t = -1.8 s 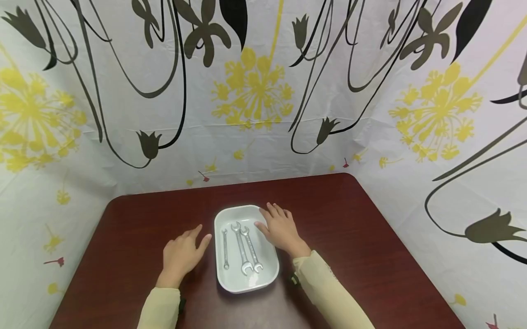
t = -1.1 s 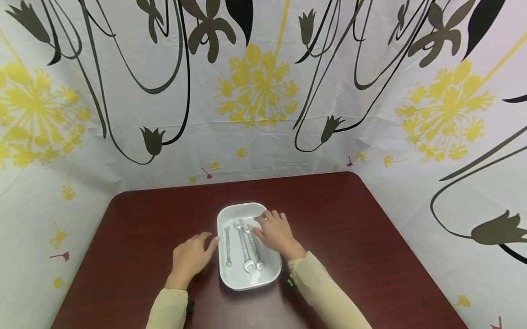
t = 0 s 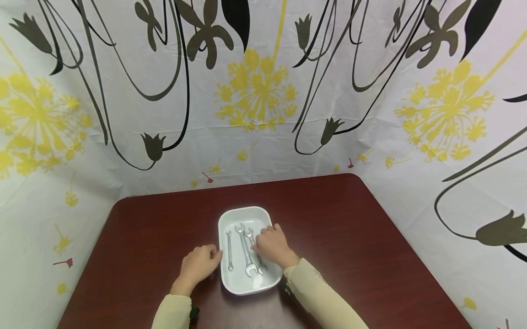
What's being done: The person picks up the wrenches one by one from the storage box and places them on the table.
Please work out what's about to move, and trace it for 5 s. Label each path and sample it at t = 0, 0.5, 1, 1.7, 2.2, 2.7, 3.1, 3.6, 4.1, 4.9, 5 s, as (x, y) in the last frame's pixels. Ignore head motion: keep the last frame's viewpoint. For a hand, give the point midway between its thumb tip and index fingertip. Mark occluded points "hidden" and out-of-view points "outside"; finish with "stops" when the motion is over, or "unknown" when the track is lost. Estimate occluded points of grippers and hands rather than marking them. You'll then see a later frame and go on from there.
medium silver open-end wrench: (255, 251) (255, 251) (255, 251) (256, 251) (258, 251) (258, 250) (256, 247) (256, 246) (255, 244) (254, 236) (254, 235)
right hand: (262, 248) (264, 252) (265, 252) (265, 254) (266, 253) (265, 254) (265, 251) (264, 249) (264, 245) (259, 239) (259, 237)

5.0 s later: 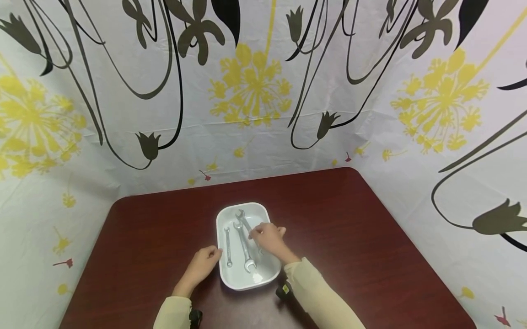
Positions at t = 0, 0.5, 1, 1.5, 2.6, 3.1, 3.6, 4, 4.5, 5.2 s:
medium silver open-end wrench: (251, 231) (256, 223) (265, 217) (282, 217) (293, 229) (293, 230) stops
right hand: (256, 234) (260, 223) (269, 220) (285, 218) (296, 229) (298, 231) (297, 232) stops

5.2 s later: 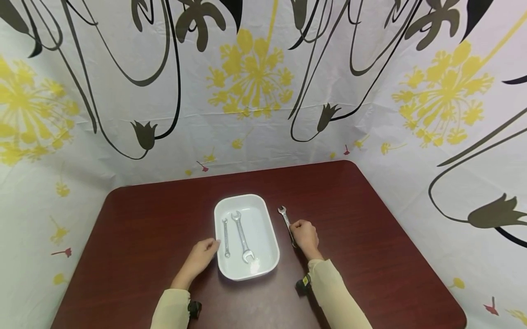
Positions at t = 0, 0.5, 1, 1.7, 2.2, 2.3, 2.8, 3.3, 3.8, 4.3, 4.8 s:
right hand: (296, 228) (298, 228) (296, 222) (276, 213) (259, 217) (256, 219) (247, 226) (249, 241) (249, 246) stops

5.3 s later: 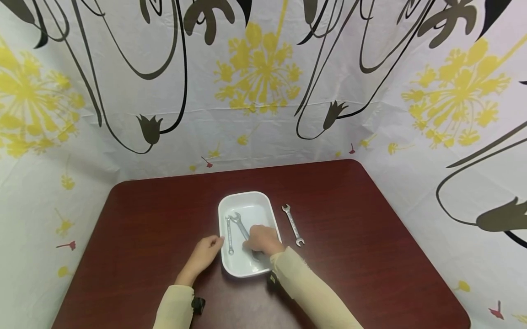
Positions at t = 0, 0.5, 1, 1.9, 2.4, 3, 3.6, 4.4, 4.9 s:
large silver open-end wrench: (246, 236) (244, 237) (242, 238) (244, 236) (243, 233) (243, 229) (249, 219) (272, 209) (282, 211)
right hand: (255, 246) (254, 247) (254, 248) (255, 244) (253, 240) (252, 238) (257, 230) (280, 221) (289, 221)

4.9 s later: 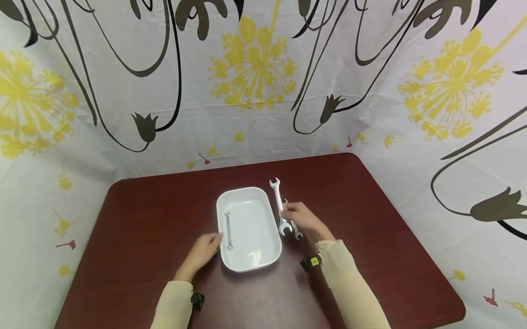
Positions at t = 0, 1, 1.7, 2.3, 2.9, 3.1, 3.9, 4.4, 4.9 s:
large silver open-end wrench: (280, 207) (296, 212) (302, 214) (304, 215) stops
right hand: (287, 216) (306, 220) (311, 222) stops

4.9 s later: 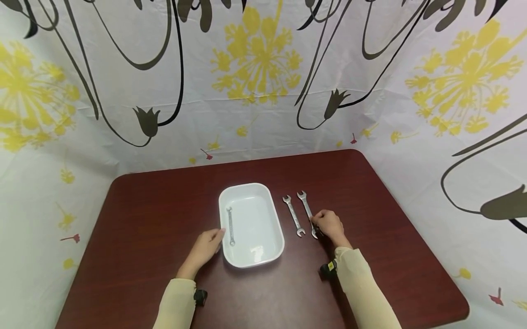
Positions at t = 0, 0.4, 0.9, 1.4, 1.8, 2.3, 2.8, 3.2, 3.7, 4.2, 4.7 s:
right hand: (318, 220) (318, 215) (307, 205) (290, 203) (274, 203) (262, 202) (253, 199) (249, 199) (246, 205) (242, 214) (242, 217)

